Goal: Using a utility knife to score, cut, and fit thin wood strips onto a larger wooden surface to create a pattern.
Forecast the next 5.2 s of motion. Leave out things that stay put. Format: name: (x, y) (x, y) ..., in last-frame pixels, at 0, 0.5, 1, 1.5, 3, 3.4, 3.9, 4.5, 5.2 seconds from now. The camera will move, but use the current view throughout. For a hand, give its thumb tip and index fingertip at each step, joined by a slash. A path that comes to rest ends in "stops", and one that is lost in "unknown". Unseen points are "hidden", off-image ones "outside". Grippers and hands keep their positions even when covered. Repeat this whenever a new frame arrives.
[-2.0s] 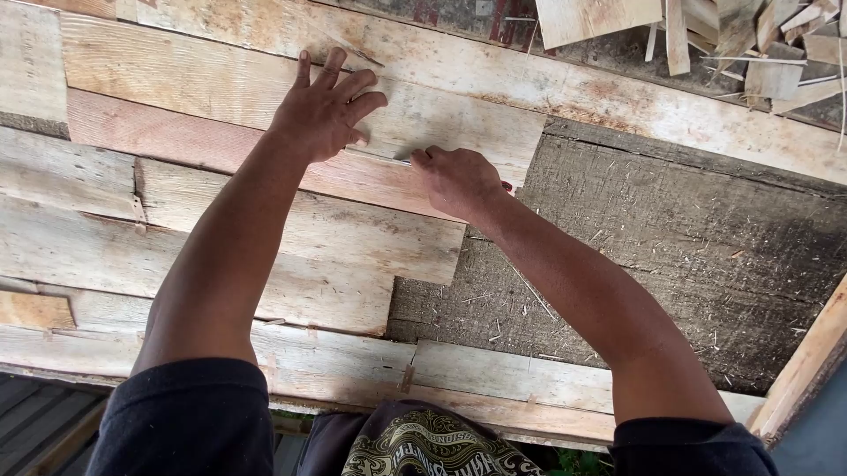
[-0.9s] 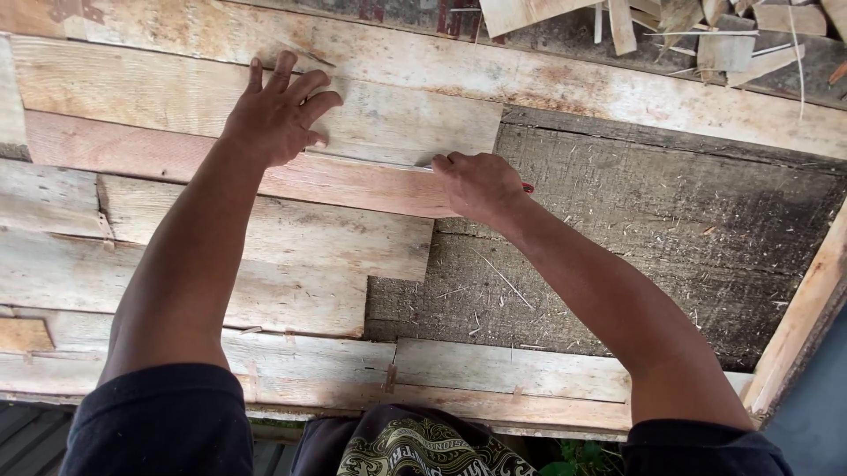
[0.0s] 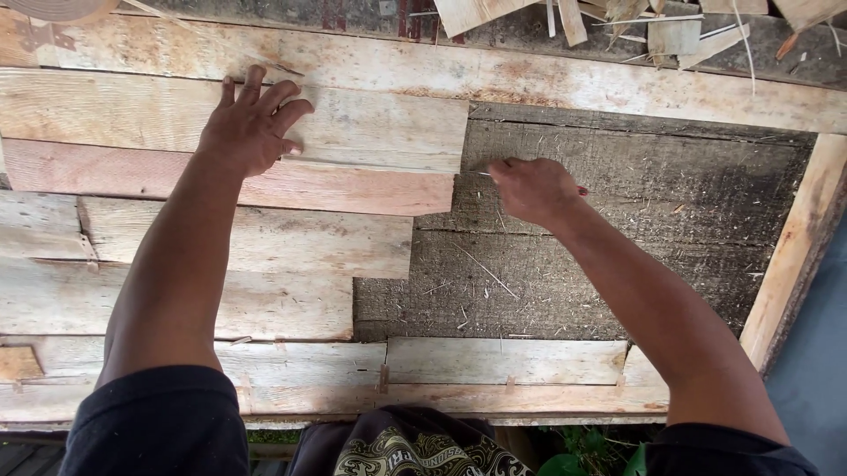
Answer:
red utility knife: (529, 182) (472, 172) (469, 174) (450, 190) (479, 155) (479, 155) (476, 154) (481, 161) (427, 231)
short grayish veneer piece: (384, 130) (380, 127) (380, 128) (373, 126) (374, 126) (370, 126) stops
long thin wood sliver: (373, 167) (373, 167) (372, 167) (372, 171) (372, 23) stops
left hand: (294, 145)/(307, 105) (290, 148)/(307, 106) (294, 146)/(306, 112) (303, 174)/(301, 132) (297, 169)/(282, 131) (297, 169)/(279, 131) (312, 170)/(283, 127) (395, 193)/(386, 143) (395, 197)/(389, 146)
right hand: (506, 185)/(501, 173) (448, 176)/(460, 181) (449, 182)/(458, 184) (436, 192)/(447, 182) (456, 159)/(464, 144) (448, 160)/(459, 143) (451, 162)/(459, 142) (457, 157)/(463, 145) (424, 231)/(427, 237)

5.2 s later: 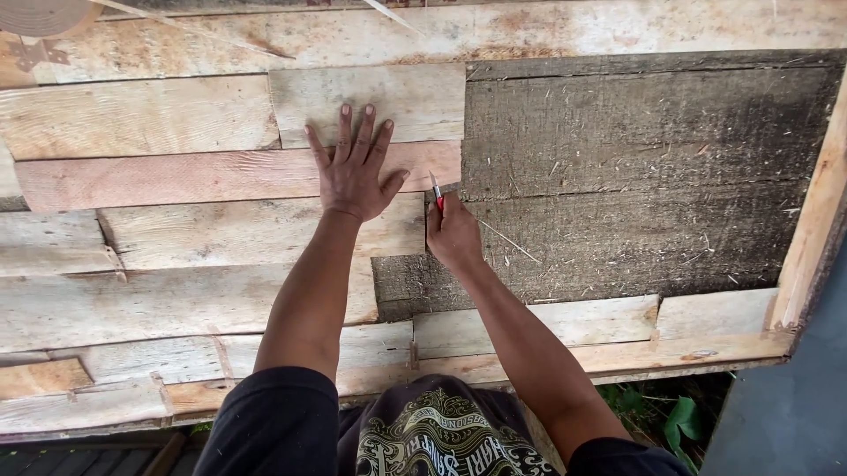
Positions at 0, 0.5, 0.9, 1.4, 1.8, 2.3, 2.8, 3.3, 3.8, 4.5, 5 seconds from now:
red utility knife: (439, 204) (424, 216) (427, 223) (443, 216) (435, 213) (404, 174) (398, 168) (397, 168) (395, 167) (402, 215) (399, 181)
left hand: (403, 172)/(391, 120) (402, 169)/(391, 122) (401, 168)/(401, 129) (410, 178)/(399, 124) (395, 163)/(397, 124) (389, 157)/(387, 121) stops
right hand: (437, 204)/(440, 210) (417, 220)/(424, 227) (421, 221)/(422, 228) (439, 216)/(440, 220) (426, 213)/(430, 220) (396, 180)/(406, 186) (389, 182)/(402, 180) (391, 183)/(401, 181) (389, 177)/(402, 177) (399, 220)/(403, 224) (389, 183)/(396, 193)

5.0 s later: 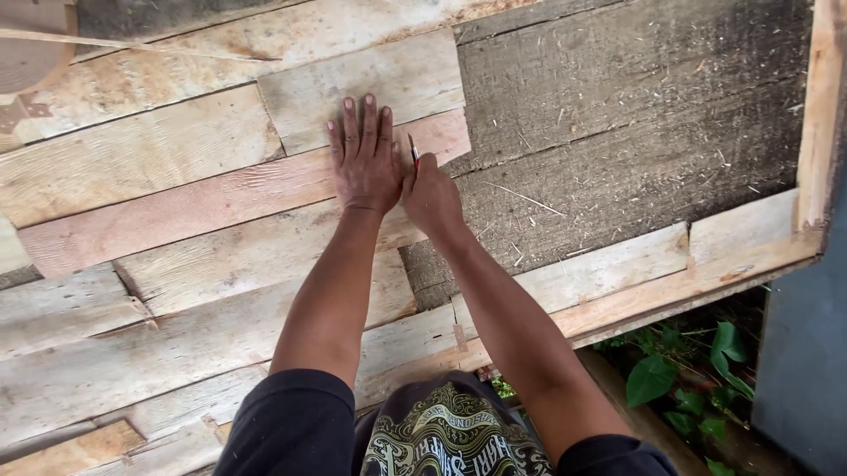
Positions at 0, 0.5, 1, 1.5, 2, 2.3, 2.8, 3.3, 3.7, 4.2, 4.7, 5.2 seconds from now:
red utility knife: (417, 165) (409, 153) (421, 181) (436, 226) (420, 168) (412, 158) (428, 186) (435, 220) (437, 233) (412, 156) (432, 206) (441, 235)
right hand: (408, 170)/(416, 179) (403, 163)/(414, 164) (406, 160)/(414, 169) (422, 201)/(425, 212) (411, 162)/(421, 169) (405, 163)/(417, 165) (405, 156)/(413, 166) (417, 190)/(422, 200) (424, 210)/(427, 218) (404, 160)/(417, 165) (410, 179)/(418, 187) (422, 203)/(428, 214)

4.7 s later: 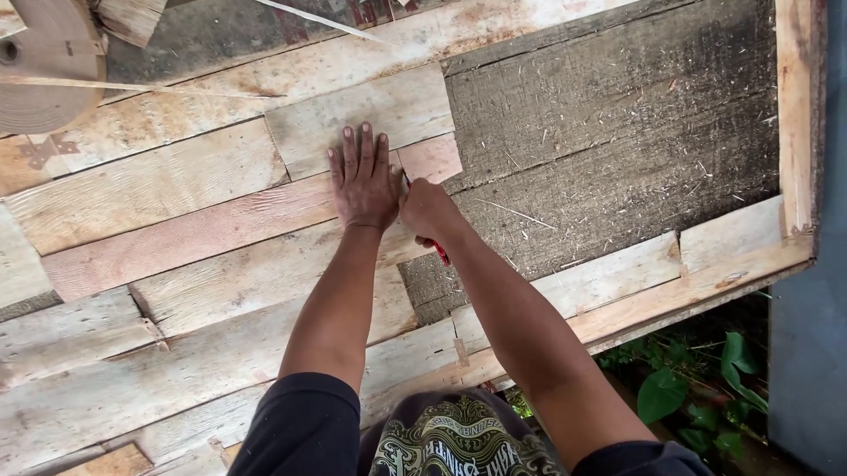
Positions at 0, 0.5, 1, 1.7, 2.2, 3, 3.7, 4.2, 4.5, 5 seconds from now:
red utility knife: (426, 222) (436, 249) (463, 174) (496, 162) outside (482, 216) (454, 232) (433, 289) (427, 288) (423, 288)
small pink veneer offcut: (431, 159) (431, 159) (428, 162) (458, 126) outside hidden hidden hidden hidden hidden
left hand: (394, 165)/(383, 132) (392, 165)/(384, 131) (392, 164)/(384, 131) (396, 163)/(388, 130) (394, 160)/(385, 126) (377, 168)/(372, 143) (363, 268)/(351, 231) stops
right hand: (404, 197)/(413, 205) (417, 219)/(423, 230) (445, 170)/(462, 168) (486, 134)/(493, 136) outside (461, 205)/(464, 199) (434, 242)/(448, 216) (412, 295)/(421, 280) (408, 301)/(412, 286) (409, 297)/(411, 285)

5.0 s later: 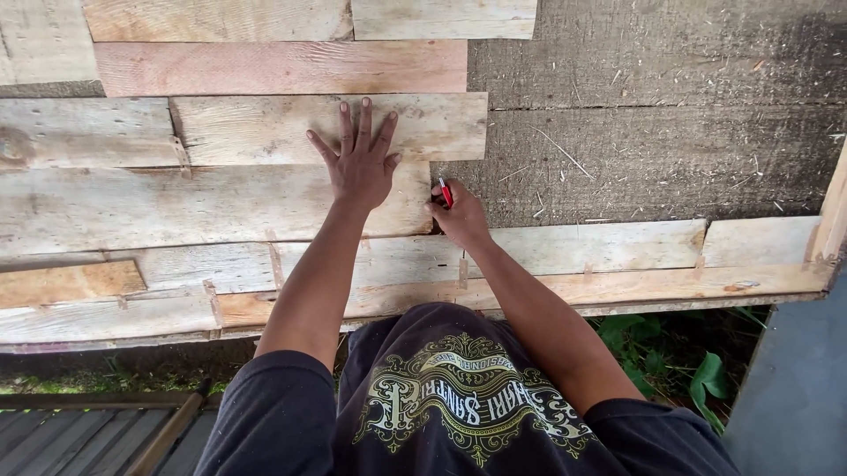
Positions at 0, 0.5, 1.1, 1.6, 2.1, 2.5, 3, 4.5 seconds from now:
red utility knife: (446, 197) (458, 195) (501, 154) (503, 150) (505, 146) (477, 48) (459, 40) (429, 156)
left hand: (399, 152)/(394, 113) (404, 154)/(395, 111) (411, 158)/(391, 100) (412, 160)/(390, 98) (413, 161)/(392, 98) (419, 155)/(392, 98) (408, 143)/(389, 98) (331, 181)/(294, 145)
right hand: (429, 202)/(434, 191) (434, 196)/(442, 186) (479, 143)/(493, 134) (478, 142)/(492, 129) (478, 141)/(491, 131) (470, 40)/(470, 0) (446, 44)/outside (405, 169)/(389, 126)

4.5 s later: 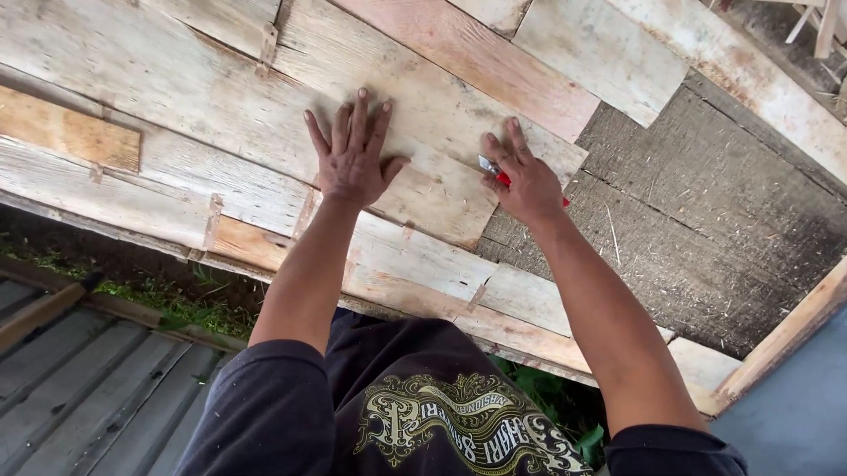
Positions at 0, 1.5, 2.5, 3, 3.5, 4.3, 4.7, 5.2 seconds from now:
red utility knife: (510, 181) (507, 234) (501, 217) (509, 171) (508, 170) (506, 174) (551, 151) (582, 138)
long wide pale veneer strip: (245, 112) (301, 139) (275, 114) (246, 107) stops
left hand: (406, 157)/(389, 103) (405, 219)/(337, 179) (408, 226)/(355, 168) (409, 224)/(368, 156) (409, 206)/(381, 150) (424, 166)/(419, 119) stops
right hand: (479, 181)/(487, 134) (484, 223)/(491, 225) (475, 214)/(486, 215) (489, 169)/(488, 131) (482, 171)/(485, 130) (484, 172)/(482, 131) (536, 145)/(558, 122) (557, 137)/(590, 114)

